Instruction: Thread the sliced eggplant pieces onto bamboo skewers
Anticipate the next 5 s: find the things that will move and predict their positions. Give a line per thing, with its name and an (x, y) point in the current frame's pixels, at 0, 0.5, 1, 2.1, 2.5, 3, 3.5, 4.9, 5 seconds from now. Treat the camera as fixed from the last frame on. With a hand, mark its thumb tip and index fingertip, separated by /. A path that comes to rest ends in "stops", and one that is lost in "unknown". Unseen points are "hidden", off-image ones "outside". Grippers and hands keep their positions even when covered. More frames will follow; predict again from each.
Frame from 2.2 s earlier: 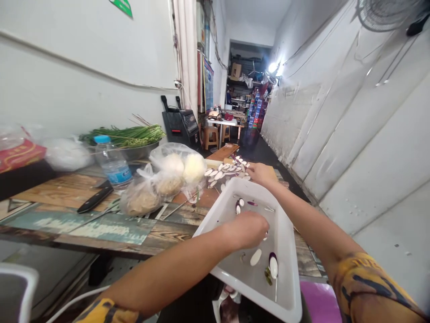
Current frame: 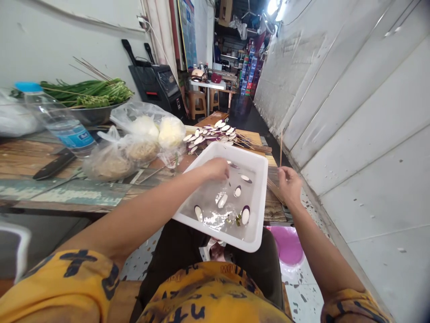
bamboo skewer: (281, 151) (261, 175) (252, 194) (253, 192) stops
purple-edged eggplant slice: hidden (233, 180) (241, 164) (244, 163) (244, 163) (244, 163) (244, 163) (248, 165) (249, 165)
left hand: (225, 181)/(229, 182) (239, 176)/(238, 175) (237, 163)/(237, 162) (240, 162)/(244, 162) (241, 163)/(244, 162) (241, 163)/(244, 162) (241, 164)/(245, 163) (245, 165)/(248, 165) (245, 165)/(249, 165)
right hand: (281, 170)/(277, 170) (270, 193)/(265, 187) (259, 216)/(253, 204) (261, 215)/(255, 202) (262, 215)/(256, 203) (262, 215)/(256, 203) (263, 216)/(257, 204) stops

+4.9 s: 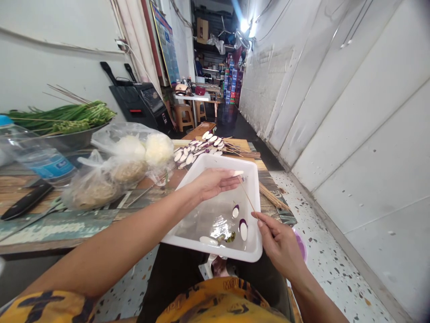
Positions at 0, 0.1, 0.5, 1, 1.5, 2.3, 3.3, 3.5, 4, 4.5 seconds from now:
bamboo skewer: (249, 199) (249, 199) (248, 196) (244, 172) (260, 176) (263, 180) (248, 197) stops
purple-edged eggplant slice: (238, 173) (238, 173) (238, 171) (251, 184) (262, 188) (266, 195) (255, 214) stops
purple-edged eggplant slice: (235, 212) (235, 212) (235, 212) (235, 212) (238, 216) (242, 199) (237, 171) stops
left hand: (235, 174)/(238, 173) (235, 174)/(238, 173) (235, 172)/(239, 172) (251, 186)/(252, 187) (239, 213)/(230, 217) (242, 198)/(240, 200) (233, 172)/(236, 173) (233, 172)/(236, 172) (234, 172)/(237, 174) (236, 173)/(239, 175)
right hand: (259, 223)/(251, 214) (260, 223)/(251, 214) (258, 219)/(249, 211) (254, 195)/(244, 197) (266, 196)/(258, 196) (270, 205)/(260, 203) (261, 222)/(248, 218) stops

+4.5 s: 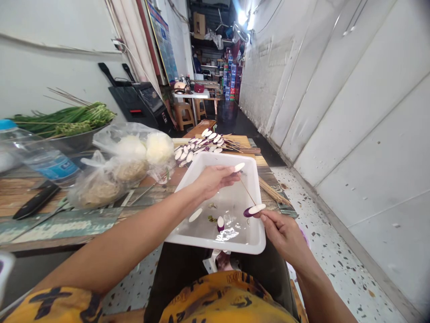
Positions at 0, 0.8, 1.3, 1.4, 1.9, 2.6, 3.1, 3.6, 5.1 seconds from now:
bamboo skewer: (248, 192) (250, 192) (250, 191) (250, 191) (249, 176) (250, 173) (245, 187) stops
purple-edged eggplant slice: (255, 210) (254, 207) (255, 206) (255, 206) (254, 191) (257, 195) (251, 204) (250, 208) (253, 208)
purple-edged eggplant slice: (239, 168) (241, 167) (242, 166) (242, 166) (255, 181) (258, 185) (251, 194) (250, 198) (252, 197)
long white eggplant slice: (196, 214) (196, 214) (196, 214) (196, 214) hidden hidden (230, 170) (232, 168) (240, 171)
left hand: (236, 168)/(239, 171) (238, 167)/(242, 169) (237, 168)/(241, 171) (238, 168)/(241, 171) (251, 177)/(253, 185) (203, 218)/(203, 204) (231, 172)/(230, 168) (231, 167)/(232, 168) (241, 176)/(239, 175)
right hand: (261, 217)/(248, 213) (260, 214)/(248, 210) (261, 212)/(249, 208) (261, 213)/(249, 209) (261, 198)/(252, 200) (263, 203)/(256, 205) (258, 211)/(250, 214) (257, 215)/(246, 212) (259, 216)/(248, 213)

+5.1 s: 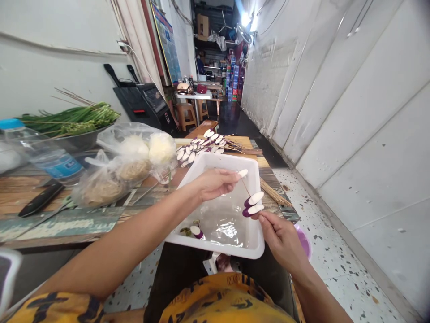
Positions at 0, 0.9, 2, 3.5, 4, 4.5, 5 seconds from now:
long white eggplant slice: (242, 173) (255, 189) (249, 194) (251, 196) stops
thin eggplant slice: hidden hidden (235, 168) (234, 176) (234, 172) stops
left hand: (243, 177)/(240, 177) (212, 192)/(205, 193) (237, 172)/(238, 166) (238, 177)/(236, 170) (236, 174)/(238, 168) (233, 171)/(237, 169) (233, 171)/(236, 170)

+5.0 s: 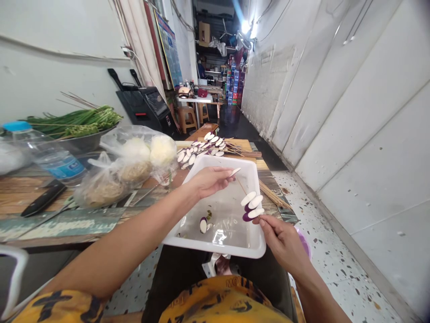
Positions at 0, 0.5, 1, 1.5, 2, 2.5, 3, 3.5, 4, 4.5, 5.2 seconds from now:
bamboo skewer: (245, 189) (244, 190) (245, 190) (245, 190) (247, 179) (247, 179) (251, 186) (249, 185) (248, 187) (245, 190) (243, 191)
purple-edged eggplant slice: (254, 214) (254, 214) (255, 215) (254, 214) (255, 204) (255, 203) (265, 207) (262, 210) (259, 209) (255, 210) (254, 211)
purple-edged eggplant slice: (254, 203) (254, 204) (255, 204) (255, 204) (257, 194) (256, 193) (263, 198) (261, 199) (258, 200) (255, 200) (253, 201)
long white eggplant slice: (248, 198) (248, 199) (249, 199) (249, 199) (251, 188) (251, 189) (257, 193) (255, 195) (252, 195) (249, 196) (247, 197)
thin eggplant slice: (235, 171) (238, 171) (240, 171) (241, 174) (247, 183) (250, 182) hidden hidden hidden hidden hidden
purple-edged eggplant slice: (203, 225) (203, 225) (203, 225) (203, 225) (203, 225) (203, 225) (203, 225) (198, 228) (217, 198) (232, 173) (234, 172)
left hand: (232, 173)/(235, 172) (237, 174)/(236, 173) (239, 174)/(235, 173) (240, 175)/(237, 175) (248, 178)/(247, 182) (250, 186)/(249, 189) (227, 182)/(232, 184) (193, 236)/(195, 232) (234, 181)/(232, 181) (231, 173)/(234, 173) (231, 173)/(234, 173)
right hand: (260, 221)/(250, 220) (260, 222)/(249, 221) (260, 222)/(248, 222) (260, 223)/(250, 225) (262, 213)/(253, 213) (261, 212)/(252, 212) (272, 213)/(265, 221) (270, 217)/(263, 222) (265, 216)/(258, 222) (262, 218)/(253, 223) (262, 218)/(250, 219)

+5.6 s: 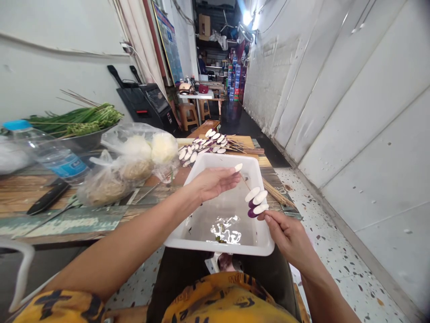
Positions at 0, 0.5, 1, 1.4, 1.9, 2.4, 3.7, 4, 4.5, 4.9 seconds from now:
bamboo skewer: (248, 188) (250, 189) (250, 180) (254, 176) (253, 176) (252, 179) stops
purple-edged eggplant slice: (259, 198) (260, 200) (262, 195) (265, 192) (265, 193) stops
long white eggplant slice: (252, 194) (253, 195) (256, 189) (260, 187) (259, 187) (257, 189) stops
purple-edged eggplant slice: (238, 168) (245, 178) (254, 183) (257, 181) stops
left hand: (235, 170)/(239, 171) (244, 178)/(244, 180) (239, 179)/(243, 178) (230, 174)/(234, 175) (231, 177)/(232, 180) (241, 171)/(245, 164) (241, 164)/(241, 164) (240, 164)/(241, 164) (241, 165)/(243, 165) (245, 167)/(246, 168)
right hand: (266, 218)/(257, 221) (267, 220)/(257, 223) (268, 215)/(260, 218) (270, 214)/(261, 212) (271, 213)/(261, 212) (269, 213)/(262, 216) (270, 215)/(259, 212) (269, 215)/(258, 215) (270, 214)/(261, 217) (270, 213)/(262, 218)

